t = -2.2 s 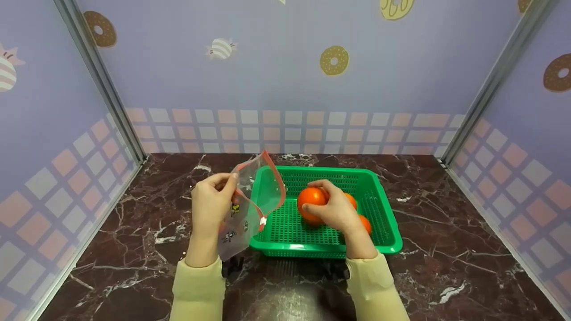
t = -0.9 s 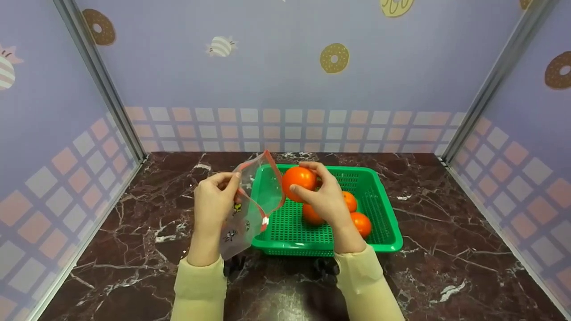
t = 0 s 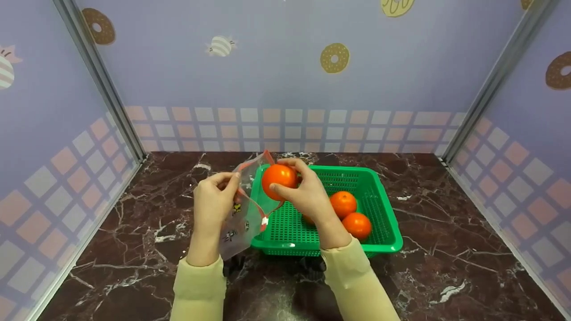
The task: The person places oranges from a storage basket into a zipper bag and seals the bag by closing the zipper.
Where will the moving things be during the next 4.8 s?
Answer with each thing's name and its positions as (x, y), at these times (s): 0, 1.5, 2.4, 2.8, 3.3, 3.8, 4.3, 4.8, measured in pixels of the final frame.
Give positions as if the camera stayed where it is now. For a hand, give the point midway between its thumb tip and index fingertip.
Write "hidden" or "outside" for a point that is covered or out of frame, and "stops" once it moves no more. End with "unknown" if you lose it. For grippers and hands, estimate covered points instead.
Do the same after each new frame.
orange: (279, 182) (238, 204) (228, 224) (219, 227) hidden hidden hidden hidden
right hand: (271, 171) (246, 179) (254, 179) (260, 179) (271, 180) (289, 182) (304, 190) (320, 201)

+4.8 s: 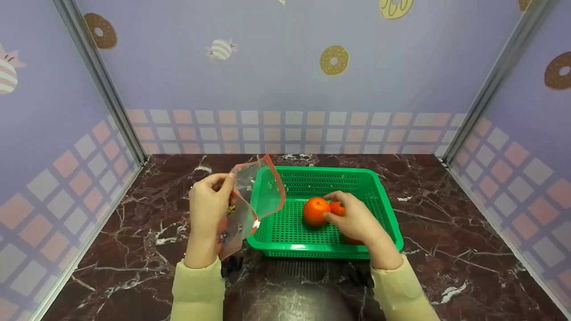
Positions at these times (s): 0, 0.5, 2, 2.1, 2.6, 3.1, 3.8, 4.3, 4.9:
orange: (355, 232) (355, 232) (356, 231) (356, 231) (353, 229) (350, 225) (343, 217) (340, 207) (335, 198)
right hand: (321, 202) (332, 210) (347, 229) (346, 228) (345, 225) (341, 218) (335, 209) (330, 197) (328, 188)

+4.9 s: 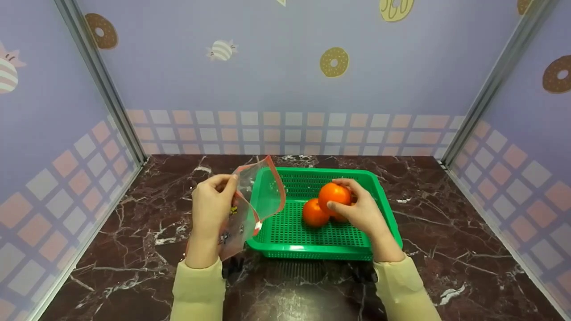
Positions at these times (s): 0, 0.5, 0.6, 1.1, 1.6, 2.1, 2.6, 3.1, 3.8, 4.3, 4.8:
orange: (335, 199) (328, 194) (326, 193) (317, 189) (306, 183) (289, 181) (275, 186) (259, 192) (244, 204) (231, 222) (230, 222)
right hand: (327, 189) (322, 184) (321, 183) (312, 178) (301, 171) (285, 170) (268, 175) (252, 181) (247, 184) (246, 189) (248, 190)

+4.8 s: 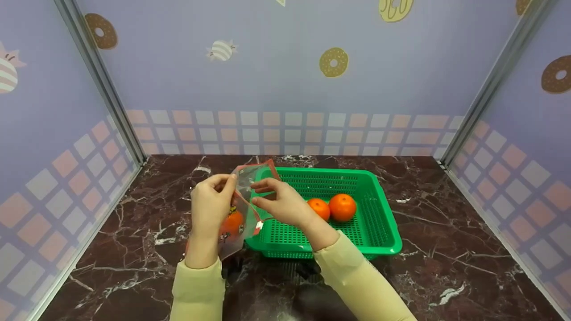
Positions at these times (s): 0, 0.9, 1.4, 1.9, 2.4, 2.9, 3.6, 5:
orange: (342, 208) (342, 208) (342, 208) (342, 208) (342, 208) (342, 208) (341, 208) (336, 187)
right hand: (247, 190) (276, 178) (294, 174) (312, 179) (319, 185) (328, 196) (330, 202) (326, 179)

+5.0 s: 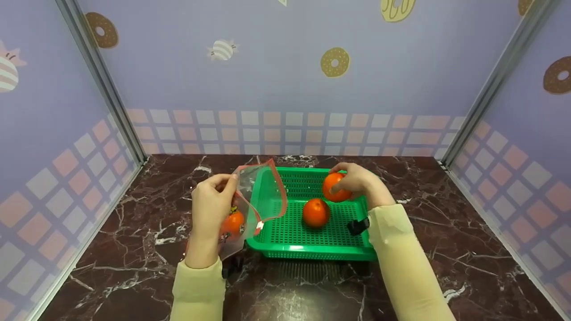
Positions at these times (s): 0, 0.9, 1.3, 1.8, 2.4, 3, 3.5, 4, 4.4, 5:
orange: (337, 187) (318, 177) (304, 179) (283, 185) (261, 196) (244, 205) (242, 199) stops
right hand: (327, 179) (311, 167) (298, 168) (278, 175) (254, 186) (248, 187) (251, 185) (264, 182) (277, 179) (291, 188)

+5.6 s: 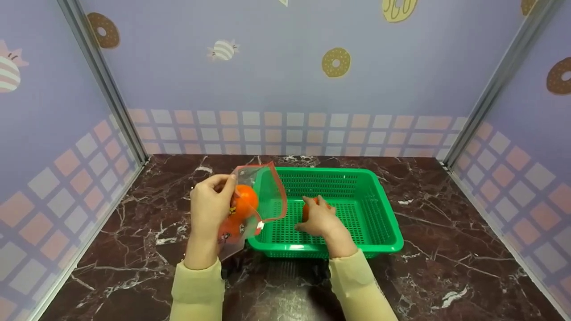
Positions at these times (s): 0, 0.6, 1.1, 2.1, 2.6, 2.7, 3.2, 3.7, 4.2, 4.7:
orange: (315, 213) (317, 223) (316, 229) (310, 217) (308, 204) (307, 203) (307, 195) (300, 191) (285, 187) (261, 194)
right hand: (296, 207) (305, 215) (303, 225) (300, 211) (301, 197) (301, 195) (301, 186) (295, 182) (280, 178) (256, 185)

